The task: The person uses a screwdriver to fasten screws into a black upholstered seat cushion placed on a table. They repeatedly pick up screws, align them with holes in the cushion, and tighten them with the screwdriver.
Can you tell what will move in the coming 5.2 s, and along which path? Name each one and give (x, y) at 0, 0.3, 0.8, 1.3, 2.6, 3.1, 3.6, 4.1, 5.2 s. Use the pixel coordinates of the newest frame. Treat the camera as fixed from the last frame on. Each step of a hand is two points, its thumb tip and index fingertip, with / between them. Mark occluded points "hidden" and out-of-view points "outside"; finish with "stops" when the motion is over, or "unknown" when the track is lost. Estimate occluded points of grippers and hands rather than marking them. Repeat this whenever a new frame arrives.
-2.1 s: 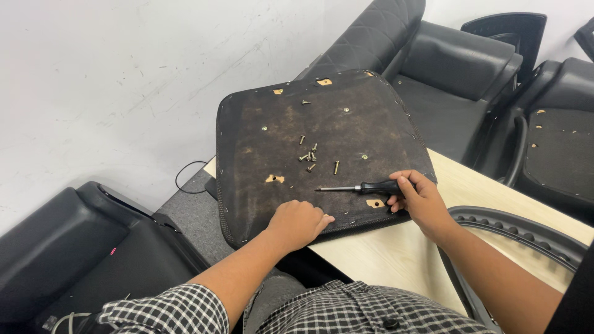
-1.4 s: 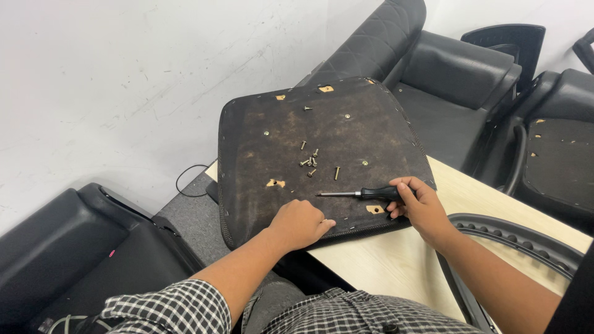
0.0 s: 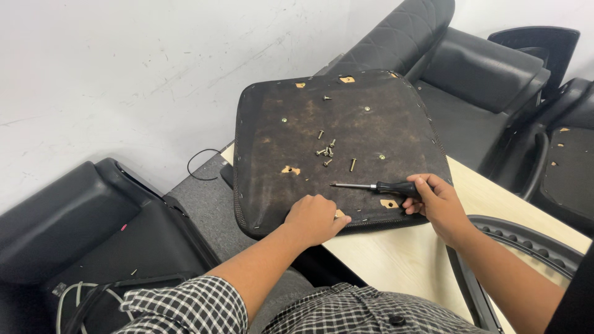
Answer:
left hand: (346, 221)/(323, 225) (342, 218)/(334, 216) (345, 226)/(334, 216) (345, 219)/(329, 225) (339, 226)/(335, 220) (347, 219)/(326, 228) (335, 227)/(331, 220) (340, 226)/(331, 218) (344, 218)/(331, 220)

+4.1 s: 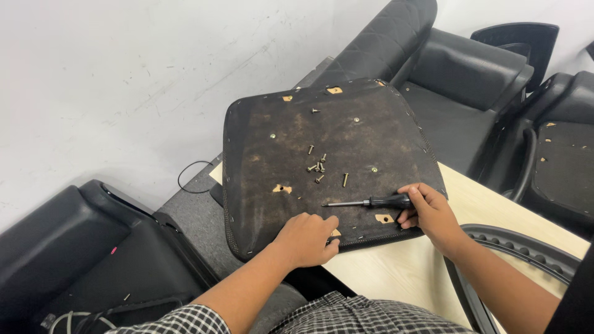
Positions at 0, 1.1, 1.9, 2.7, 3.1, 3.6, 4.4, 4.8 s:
black-handled screwdriver: (372, 202) (372, 202) (371, 203) (369, 204) (371, 205) (373, 206) (351, 194) (302, 201)
left hand: (333, 242)/(324, 234) (337, 233)/(324, 235) (332, 234)/(324, 230) (333, 232)/(322, 232) (337, 231)/(324, 234) (331, 231)/(324, 232) (339, 206)/(325, 198) (307, 207)/(290, 205)
right hand: (412, 188)/(397, 196) (413, 187)/(399, 195) (411, 188)/(399, 194) (406, 189)/(397, 193) (408, 187)/(398, 192) (410, 189)/(400, 195) (388, 171)/(379, 179) (334, 200)/(341, 183)

